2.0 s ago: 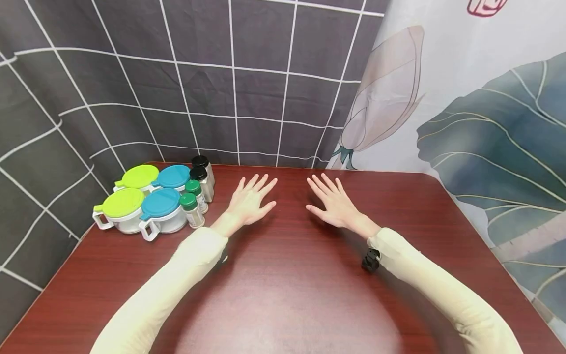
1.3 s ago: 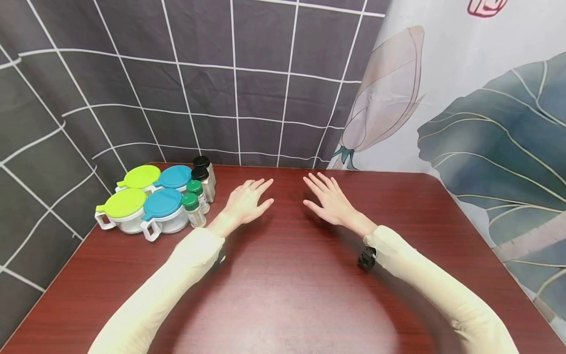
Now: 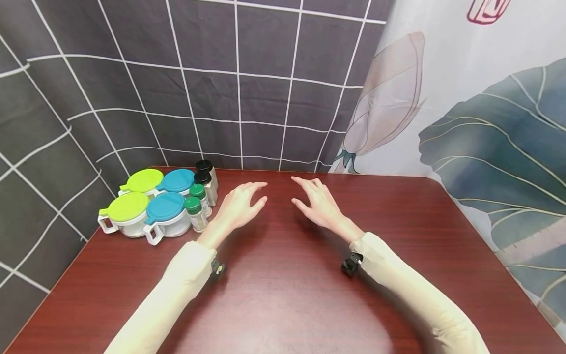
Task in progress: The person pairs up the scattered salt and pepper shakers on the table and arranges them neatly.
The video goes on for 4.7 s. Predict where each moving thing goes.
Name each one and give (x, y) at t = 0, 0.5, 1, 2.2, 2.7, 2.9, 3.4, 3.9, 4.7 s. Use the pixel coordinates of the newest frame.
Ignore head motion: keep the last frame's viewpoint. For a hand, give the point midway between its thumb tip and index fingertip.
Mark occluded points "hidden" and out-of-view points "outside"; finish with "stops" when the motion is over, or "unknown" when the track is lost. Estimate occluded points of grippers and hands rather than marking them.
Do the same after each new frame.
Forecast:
left hand: (269, 191) (260, 190) (246, 187) (213, 189) (200, 185) (194, 185) (179, 186) (167, 189) (142, 193)
right hand: (296, 189) (286, 188) (274, 188) (249, 193) (241, 195) (236, 196) (226, 199) (218, 201) (207, 203)

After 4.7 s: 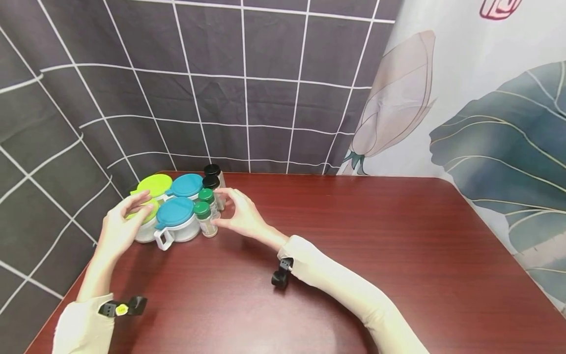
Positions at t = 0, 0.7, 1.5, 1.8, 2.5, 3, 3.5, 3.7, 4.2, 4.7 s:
left hand: (152, 198) (137, 202) (124, 206) (122, 209) (121, 216) (123, 222) (117, 230) (117, 230) (118, 232) (120, 234)
right hand: (215, 207) (207, 211) (205, 212) stops

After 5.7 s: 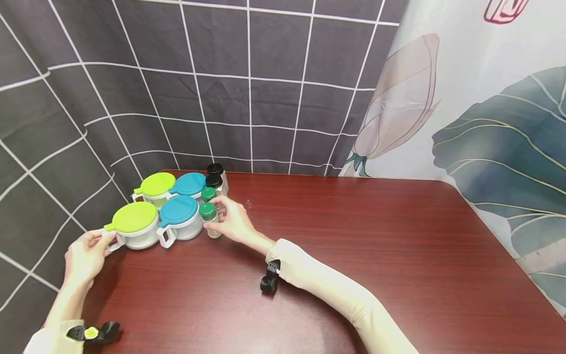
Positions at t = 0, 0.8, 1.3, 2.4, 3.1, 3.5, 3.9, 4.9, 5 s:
white seasoning pot with lime-green lid: (137, 224) (124, 216) (125, 212) (139, 205) (156, 203) (163, 202) (174, 204) (198, 212) (201, 212)
glass shaker with green cap: (210, 220) (216, 216) (218, 214) (226, 208) (236, 209) (241, 208) (245, 207) (256, 208) (257, 208)
left hand: (110, 235) (97, 229) (98, 225) (110, 217) (127, 214) (138, 213) (148, 211) (174, 218) (177, 220)
right hand: (209, 215) (215, 210) (216, 209) (225, 204) (236, 205) (241, 205) (245, 205) (255, 206) (257, 206)

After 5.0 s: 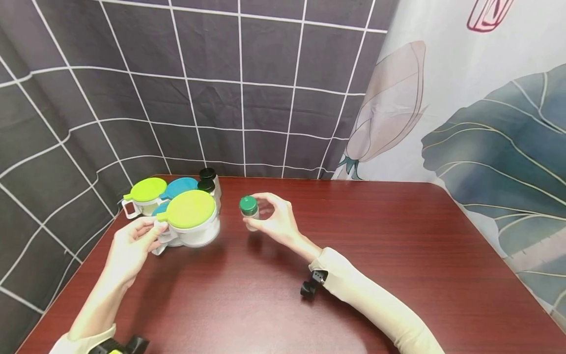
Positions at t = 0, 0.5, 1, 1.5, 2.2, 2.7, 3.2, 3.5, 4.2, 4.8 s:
white seasoning pot with lime-green lid: (193, 217) (208, 219) (220, 217) (230, 217) (240, 215) (246, 212) (248, 208) (250, 205) (254, 199) (254, 195)
glass shaker with green cap: (250, 212) (258, 212) (266, 213) (273, 213) (281, 211) (284, 209) (286, 205) (287, 203) (288, 199) (288, 195)
left hand: (168, 225) (183, 224) (198, 221) (207, 219) (219, 216) (226, 214) (230, 210) (233, 208) (238, 203) (239, 198)
right hand: (250, 210) (258, 209) (266, 210) (273, 210) (281, 207) (286, 204) (287, 200) (287, 199) (289, 194) (289, 190)

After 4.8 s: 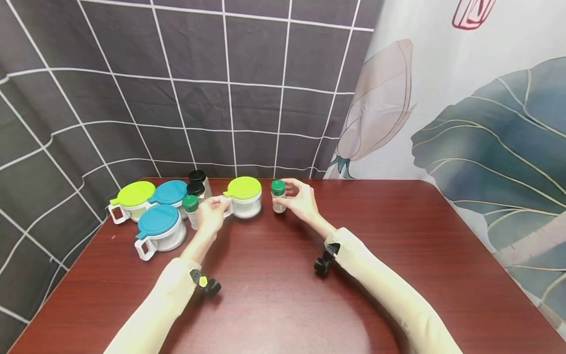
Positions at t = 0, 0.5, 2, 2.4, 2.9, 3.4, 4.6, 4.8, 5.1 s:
white seasoning pot with lime-green lid: (244, 197) (245, 193) (253, 188) (257, 187) (259, 187) (260, 187) (262, 187) stops
glass shaker with green cap: (279, 196) (278, 193) (283, 188) (285, 188) (284, 188) (286, 188) stops
left hand: (230, 200) (231, 196) (242, 191) (245, 189) (248, 189) (249, 189) (250, 188) stops
right hand: (280, 191) (279, 188) (286, 183) (287, 182) (287, 182) (288, 182) (291, 184) stops

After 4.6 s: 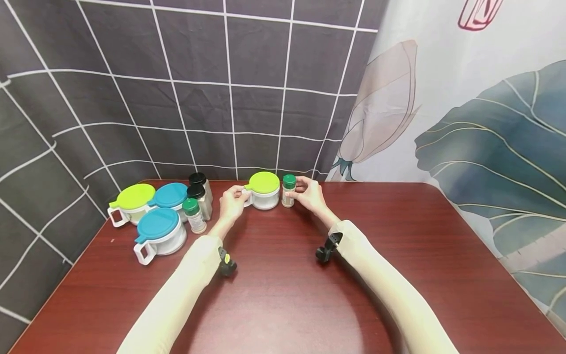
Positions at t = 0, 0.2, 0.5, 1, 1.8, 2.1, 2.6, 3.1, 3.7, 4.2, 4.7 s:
left hand: (251, 190) (251, 190) (254, 190) (257, 190) (257, 189) (257, 188) (254, 186) (251, 187) (245, 187) (240, 188) (228, 192)
right hand: (292, 186) (294, 186) (295, 186) (297, 186) (297, 186) (298, 187) (300, 184) (301, 182) (297, 182) (292, 183) (279, 185)

